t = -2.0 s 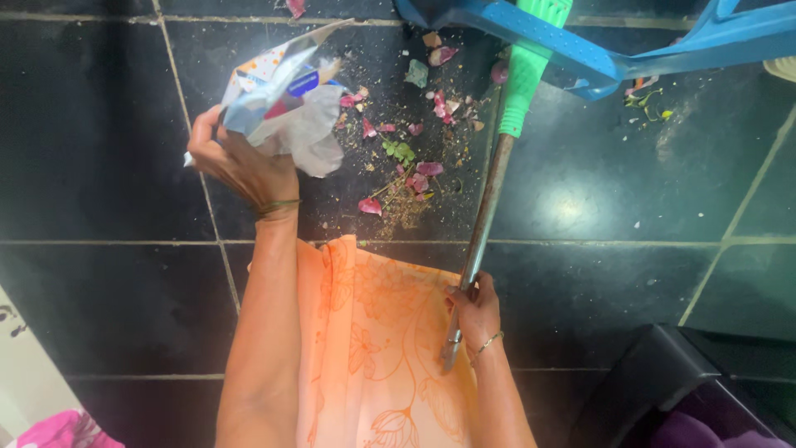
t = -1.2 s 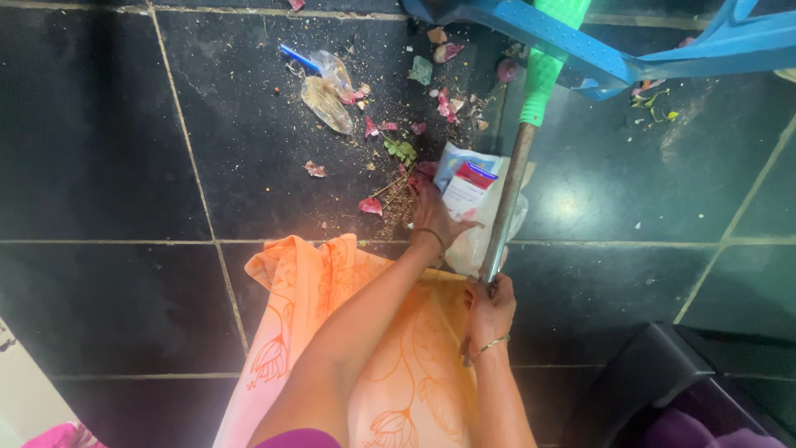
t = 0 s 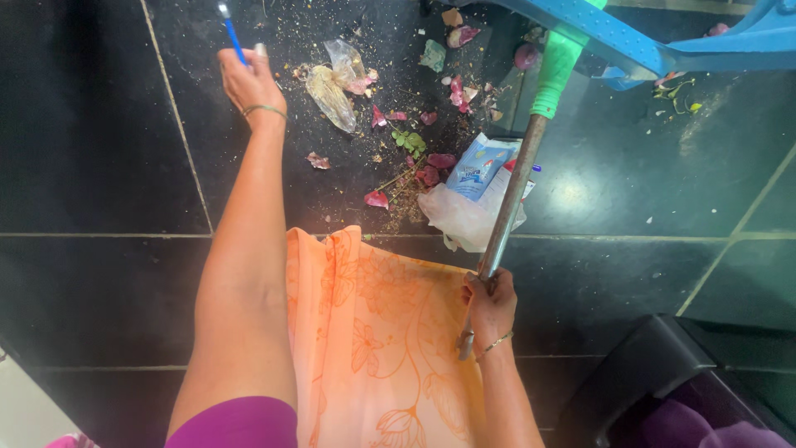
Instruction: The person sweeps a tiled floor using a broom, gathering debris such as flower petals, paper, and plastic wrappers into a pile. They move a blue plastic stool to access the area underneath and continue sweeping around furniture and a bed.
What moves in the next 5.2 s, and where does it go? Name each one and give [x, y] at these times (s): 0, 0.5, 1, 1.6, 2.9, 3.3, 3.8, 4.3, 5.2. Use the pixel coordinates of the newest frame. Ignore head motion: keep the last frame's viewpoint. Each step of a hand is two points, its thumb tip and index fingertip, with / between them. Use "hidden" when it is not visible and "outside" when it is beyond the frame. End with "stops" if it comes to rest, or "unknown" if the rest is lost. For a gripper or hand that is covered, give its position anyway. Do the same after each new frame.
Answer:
broom with green collar and metal handle: [546, 102] [549, 101] [555, 103] [564, 107] [567, 119] [568, 119] [570, 121] [569, 124] [529, 293]
bundle of cardboard, packets and plastic bag: [476, 193] [476, 193] [476, 193] [476, 193] [476, 203] [495, 191] [491, 241] [505, 238] [431, 312]
blue pen: [234, 37] [260, 67] [333, 89] [490, 205] [437, 218] [485, 184] [486, 268] [502, 240] [337, 293]
left hand: [257, 47]/[247, 56] [282, 85]/[266, 86] [357, 115]/[349, 100] [478, 244]/[477, 194] [479, 240]/[445, 214] [493, 205]/[471, 179] [476, 271]/[480, 244] [492, 247]/[490, 220] [413, 338]/[387, 295]
right hand: [469, 276]/[478, 268] [472, 275]/[480, 269] [484, 277]/[492, 271] [503, 285]/[511, 278] [515, 296]/[522, 287] [516, 298]/[523, 287] [519, 300]/[526, 289] [517, 297]/[522, 292] outside

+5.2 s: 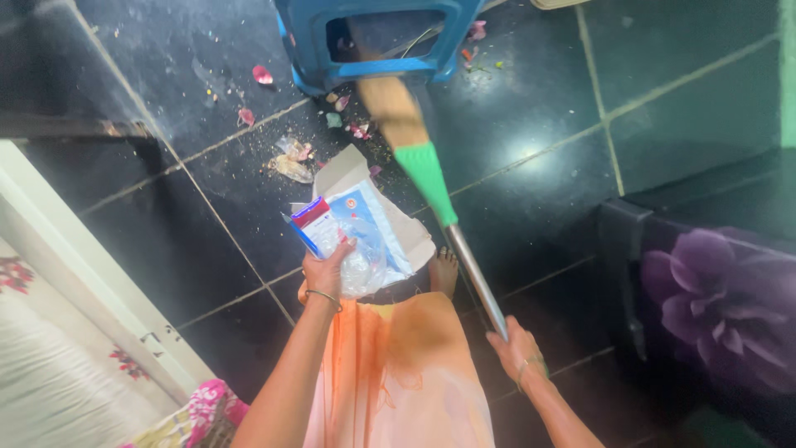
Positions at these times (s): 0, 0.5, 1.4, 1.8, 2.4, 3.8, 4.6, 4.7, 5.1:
broom with green collar and metal handle: [439, 209] [546, 343] [597, 237] [571, 200] [650, 210] [645, 116] outside outside outside
bundle of cardboard, packets and plastic bag: [361, 230] [415, 259] [461, 269] [463, 261] [574, 234] [606, 118] [566, 111] [564, 111] [546, 120]
blue pen: [303, 236] [354, 253] [404, 255] [405, 254] [519, 222] [544, 104] [499, 108] [495, 108] [481, 114]
left hand: [351, 243]/[336, 233] [403, 270]/[391, 254] [448, 279]/[432, 258] [450, 271]/[433, 252] [564, 244]/[545, 223] [594, 130]/[569, 113] [556, 123]/[531, 113] [552, 122]/[527, 112] [535, 132]/[512, 120]
right hand: [490, 334]/[505, 332] [536, 444]/[544, 442] [547, 381]/[573, 343] [548, 322]/[566, 285] [623, 318]/[639, 284] [671, 255]/[675, 209] [707, 42]/[705, 1] [738, 55]/[734, 13] outside

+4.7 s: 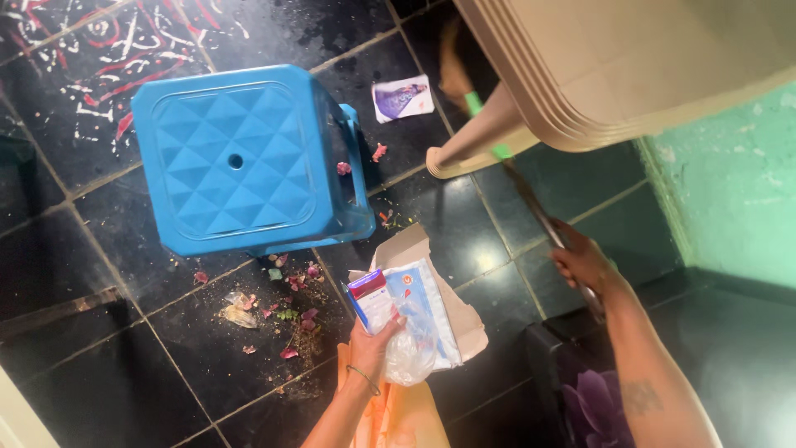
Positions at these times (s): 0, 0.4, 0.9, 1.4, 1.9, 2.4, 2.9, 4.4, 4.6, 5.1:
broom with green collar and metal handle: [499, 147] [571, 165] [549, 151] [611, 201] [506, 303] [594, 155] [578, 159] [583, 376] [516, 378] [510, 438]
bundle of cardboard, packets and plastic bag: [413, 309] [404, 312] [408, 315] [417, 329] [420, 338] [383, 337] [378, 325] [324, 426] outside outside
blue pen: [357, 309] [351, 309] [356, 312] [362, 323] [366, 336] [326, 345] [325, 332] outside outside outside
left hand: [400, 320]/[388, 306] [394, 323]/[382, 309] [397, 328]/[384, 311] [405, 340]/[391, 321] [409, 352]/[395, 331] [371, 353]/[357, 336] [369, 338]/[356, 325] outside/[309, 433] outside outside
right hand: [555, 255]/[552, 220] [552, 182]/[565, 177] [552, 226]/[570, 193] [594, 310]/[623, 278] outside/[582, 402] [599, 264]/[616, 230] [588, 227]/[602, 195] outside [494, 439]/[496, 441] outside

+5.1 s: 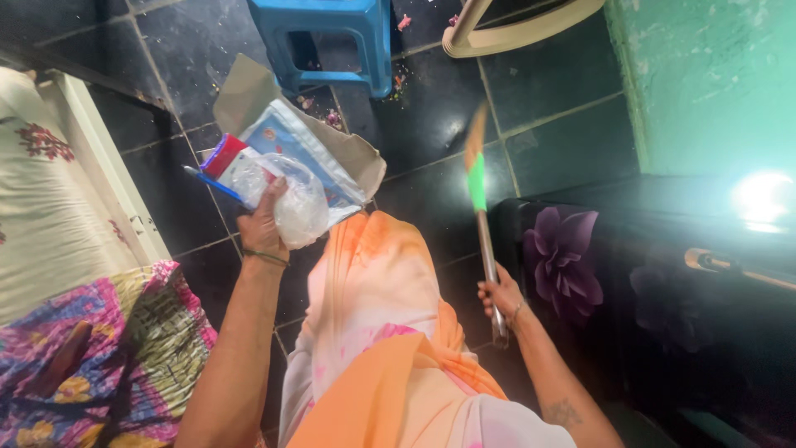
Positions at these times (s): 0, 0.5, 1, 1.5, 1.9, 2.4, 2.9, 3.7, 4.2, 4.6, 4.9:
broom with green collar and metal handle: [479, 199] [402, 235] [444, 341] [417, 294] [496, 385] [418, 231] [390, 310] [368, 353] outside [320, 359] outside
bundle of cardboard, packets and plastic bag: [289, 162] [298, 177] [273, 202] [342, 257] [347, 278] [320, 292] [253, 328] outside outside outside outside
blue pen: [219, 185] [230, 184] [204, 201] [277, 258] [280, 290] [250, 315] [192, 374] outside outside outside outside
left hand: [281, 182]/[278, 177] [287, 196]/[286, 185] [256, 220]/[259, 209] [324, 276]/[320, 259] [333, 300]/[332, 287] [305, 318]/[299, 299] [246, 356]/[242, 341] outside outside outside outside
right hand: [482, 285]/[491, 260] [404, 278]/[412, 259] [416, 368]/[418, 368] [420, 387]/[427, 362] [487, 384]/[495, 396] [436, 311]/[437, 285] [388, 335]/[393, 343] [391, 383]/[392, 384] [381, 440]/[365, 422] [380, 369]/[372, 353] [406, 444]/[400, 430]

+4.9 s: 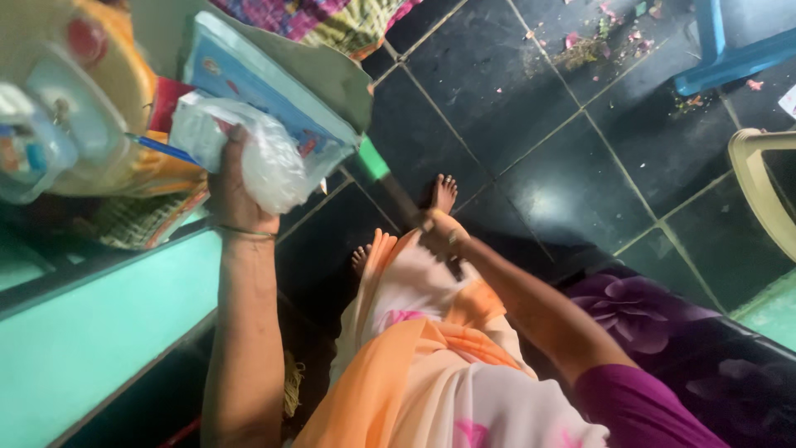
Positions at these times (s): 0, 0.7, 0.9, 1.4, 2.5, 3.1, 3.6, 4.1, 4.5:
broom with green collar and metal handle: [376, 167] [389, 118] [446, 126] [492, 167] outside outside outside outside outside
bundle of cardboard, packets and plastic bag: [255, 109] [226, 239] [262, 217] [374, 93] outside outside outside outside outside
blue pen: [164, 148] [149, 273] [183, 244] [288, 106] outside outside outside outside outside
left hand: [239, 140]/[245, 118] [208, 264]/[212, 247] [244, 240]/[244, 220] [349, 113]/[348, 99] outside outside outside outside outside
right hand: [419, 231]/[419, 222] [404, 178]/[406, 178] [446, 197]/[458, 189] [537, 223]/[536, 209] [543, 104]/[560, 81] [553, 43]/[558, 29] [538, 3]/outside outside outside

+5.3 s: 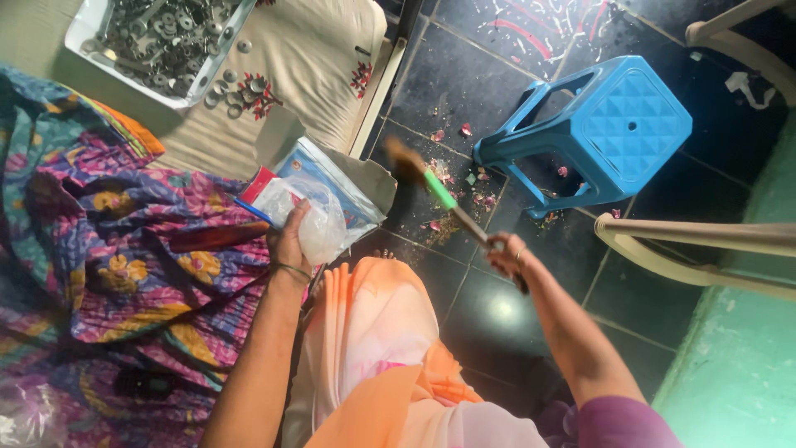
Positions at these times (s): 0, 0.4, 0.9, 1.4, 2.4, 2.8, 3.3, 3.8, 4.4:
broom with green collar and metal handle: [446, 199] [402, 227] [411, 229] [393, 369] [415, 308] [447, 215] [480, 296] [482, 205] [473, 149]
bundle of cardboard, packets and plastic bag: [317, 193] [295, 188] [294, 182] [342, 199] [337, 198] [325, 194] [337, 172] [374, 166] [352, 166]
blue pen: [254, 210] [233, 201] [228, 184] [282, 188] [280, 184] [265, 185] [274, 170] [316, 171] [296, 183]
crumpled clear plastic wrapper: [438, 171] [438, 171] [438, 171] [438, 171] [438, 171] [438, 171] [438, 171] [438, 171] [446, 100]
pile of flower petals, leaves and dust: [455, 214] [455, 214] [455, 214] [455, 214] [455, 214] [483, 176] [491, 143] [514, 112] [501, 92]
left hand: [304, 203]/[299, 198] [282, 198]/[282, 192] [277, 194]/[281, 186] [324, 208]/[323, 197] [323, 210]/[321, 197] [312, 203]/[311, 187] [326, 186]/[320, 174] [366, 179]/[355, 168] [346, 182]/[334, 171]
right hand: [483, 256]/[482, 237] [449, 294]/[449, 288] [430, 326]/[441, 304] [411, 381]/[405, 380] [396, 325]/[399, 338] [421, 291]/[429, 279] [463, 310]/[469, 317] [477, 283]/[481, 270] [486, 241]/[491, 222]

